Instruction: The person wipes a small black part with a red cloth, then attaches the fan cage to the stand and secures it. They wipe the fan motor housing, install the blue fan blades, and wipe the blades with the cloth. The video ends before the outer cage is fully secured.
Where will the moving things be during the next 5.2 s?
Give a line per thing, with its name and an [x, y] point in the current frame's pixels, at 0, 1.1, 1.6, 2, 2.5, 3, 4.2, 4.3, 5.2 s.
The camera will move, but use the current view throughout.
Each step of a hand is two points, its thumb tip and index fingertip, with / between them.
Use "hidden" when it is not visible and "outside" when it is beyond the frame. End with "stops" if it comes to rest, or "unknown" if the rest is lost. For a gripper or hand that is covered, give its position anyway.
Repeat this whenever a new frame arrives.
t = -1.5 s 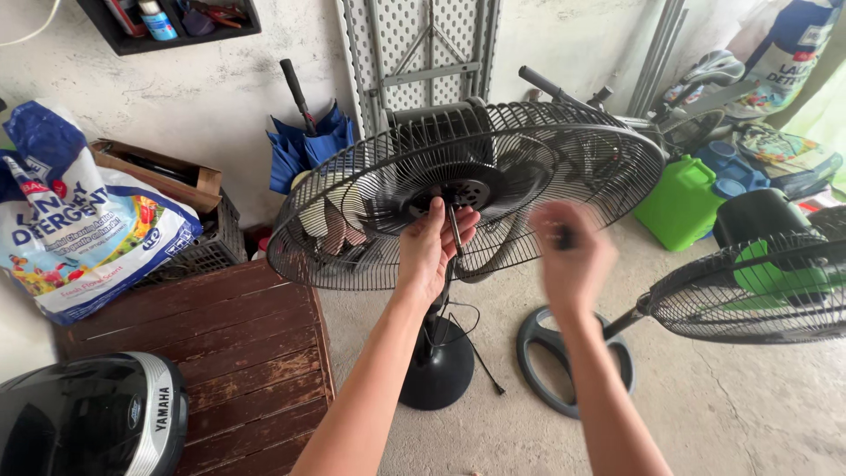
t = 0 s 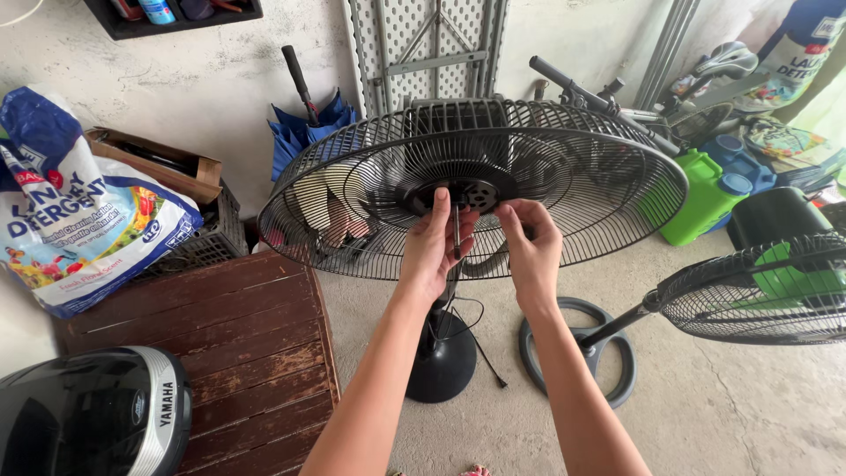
black wire rear fan cage: [465, 193] [472, 193] [468, 158] [469, 144] [467, 161] [490, 220] [490, 223] [486, 213] [473, 199]
black plastic locking nut: [527, 231] [658, 262] hidden hidden hidden [619, 276] hidden hidden [589, 285]
left hand: [443, 193]/[465, 214] [450, 189]/[455, 213] [440, 165]/[454, 194] [440, 157]/[459, 185] [390, 219]/[367, 199] [306, 285]/[321, 285] [285, 284]/[302, 314] [282, 272]/[301, 303] [274, 230]/[276, 260]
right hand: [505, 209]/[502, 209] [645, 230]/[675, 226] [651, 186]/[625, 212] [662, 148]/[653, 199] [663, 160]/[641, 196] [657, 226]/[619, 241] [674, 236]/[633, 251] [670, 228]/[630, 243] [625, 238]/[589, 249]

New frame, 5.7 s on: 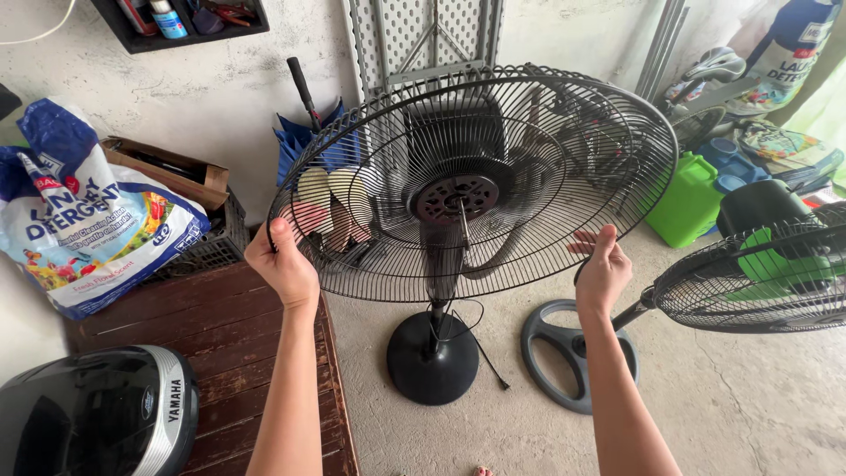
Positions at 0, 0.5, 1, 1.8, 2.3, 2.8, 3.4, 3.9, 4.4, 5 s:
black wire rear fan cage: [463, 190] [457, 189] [464, 183] [459, 189] [457, 185] [452, 180] [452, 180] [457, 178] [450, 179] [449, 184]
black plastic locking nut: [579, 272] [587, 284] hidden hidden hidden hidden [576, 252] [576, 253] [569, 251] [570, 257]
left hand: [275, 222]/[280, 253] [269, 237]/[287, 274] [289, 258]/[326, 244] [288, 215]/[315, 224] [313, 264]/[341, 258] [347, 273]/[381, 280] [341, 245]/[360, 263] [432, 215]/[461, 227] [441, 184]/[454, 210] [442, 187]/[462, 209]
right hand: [612, 224]/[580, 237] [607, 237]/[588, 234] [569, 263]/[546, 267] [646, 173]/[634, 187] [577, 254]/[577, 249] [603, 205]/[601, 205] [602, 204]/[590, 212] [603, 208]/[593, 214] [593, 205]/[583, 211] [586, 206]/[577, 208]

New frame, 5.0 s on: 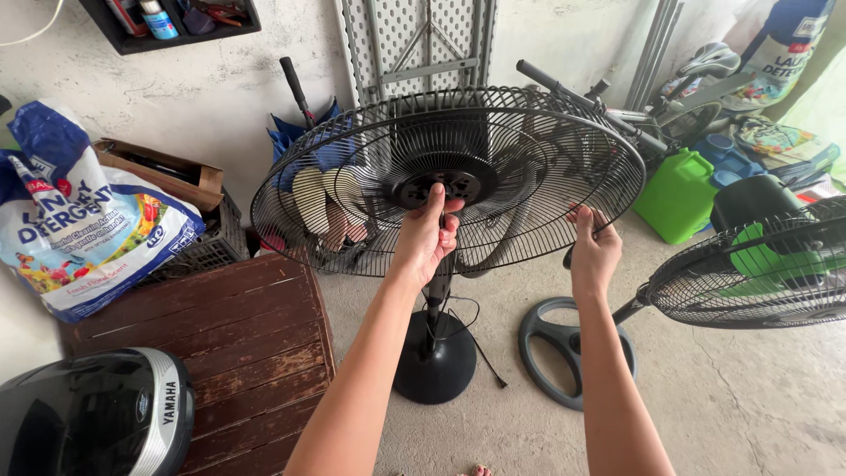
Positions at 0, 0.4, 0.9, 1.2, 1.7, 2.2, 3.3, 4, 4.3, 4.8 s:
black plastic locking nut: [568, 258] [537, 238] [490, 208] [495, 208] [505, 208] hidden hidden [584, 256] [585, 248] [588, 239]
right hand: [585, 206]/[576, 209] [563, 245]/[552, 252] [468, 188]/[473, 191] [472, 197]/[470, 210] [479, 180]/[490, 187] [629, 185]/[619, 196] [611, 172]/[605, 196] [601, 198]/[600, 221] [599, 193]/[601, 210] [597, 182]/[606, 197]

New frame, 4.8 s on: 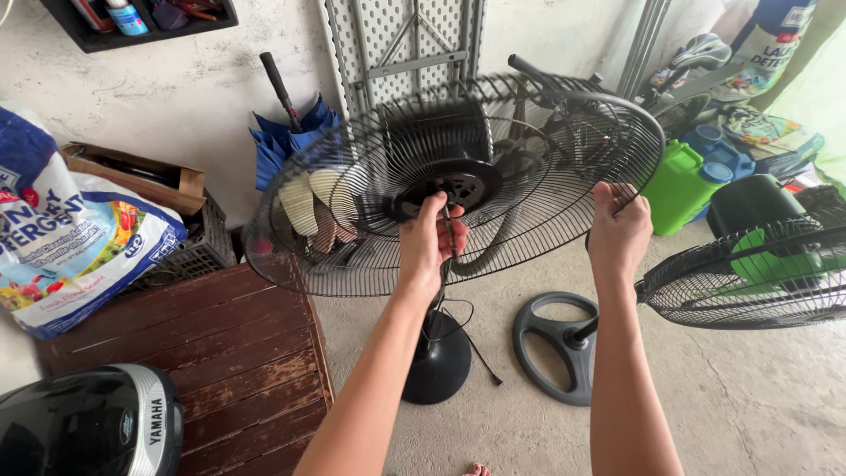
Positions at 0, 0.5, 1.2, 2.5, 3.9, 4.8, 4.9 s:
black wire rear fan cage: [452, 189] [462, 186] [478, 190] stops
black plastic locking nut: [590, 242] [519, 275] [462, 217] [462, 209] stops
right hand: [598, 184]/[607, 198] [537, 262]/[536, 250] [470, 204]/[476, 199] [440, 221]/[479, 210] [445, 217]/[486, 198] [491, 203]/[486, 204] [493, 202]/[486, 205]

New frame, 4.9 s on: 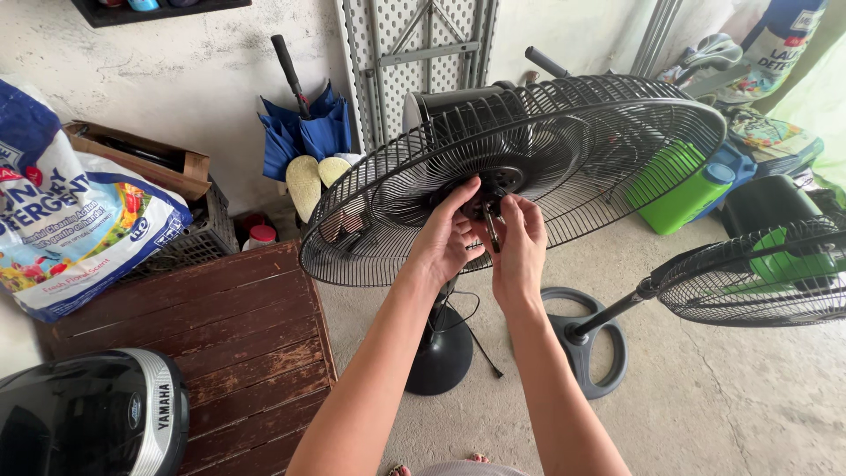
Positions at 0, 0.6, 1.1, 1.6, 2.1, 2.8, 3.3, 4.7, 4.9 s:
right hand: [512, 198]/[504, 200] [495, 195]/[507, 198] [476, 192]/[503, 191] [496, 191]/[503, 197] [461, 210]/[488, 191] [473, 195]/[506, 186] [509, 185]/[500, 202] [498, 200]/[506, 199] [496, 204]/[492, 188]

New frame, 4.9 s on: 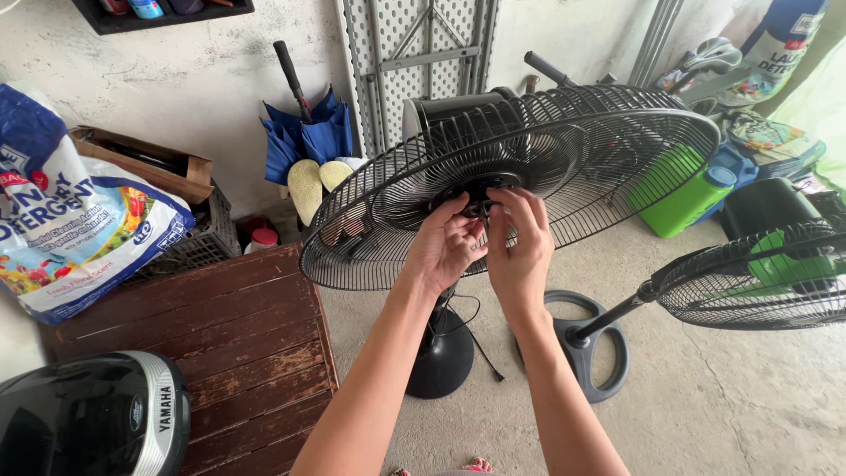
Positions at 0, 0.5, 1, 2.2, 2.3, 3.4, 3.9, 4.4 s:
left hand: [464, 195]/[477, 204] [457, 194]/[485, 200] [453, 192]/[489, 208] [459, 199]/[482, 216] [469, 202]/[478, 220] [477, 189]/[462, 214] [475, 198]/[490, 223] [468, 199]/[471, 208]
right hand: [497, 208]/[494, 192] [512, 234]/[511, 203] [515, 245]/[501, 243] [497, 184]/[480, 217] [504, 187]/[477, 219] [510, 188]/[470, 217] [509, 192]/[462, 226] [491, 186]/[480, 227]

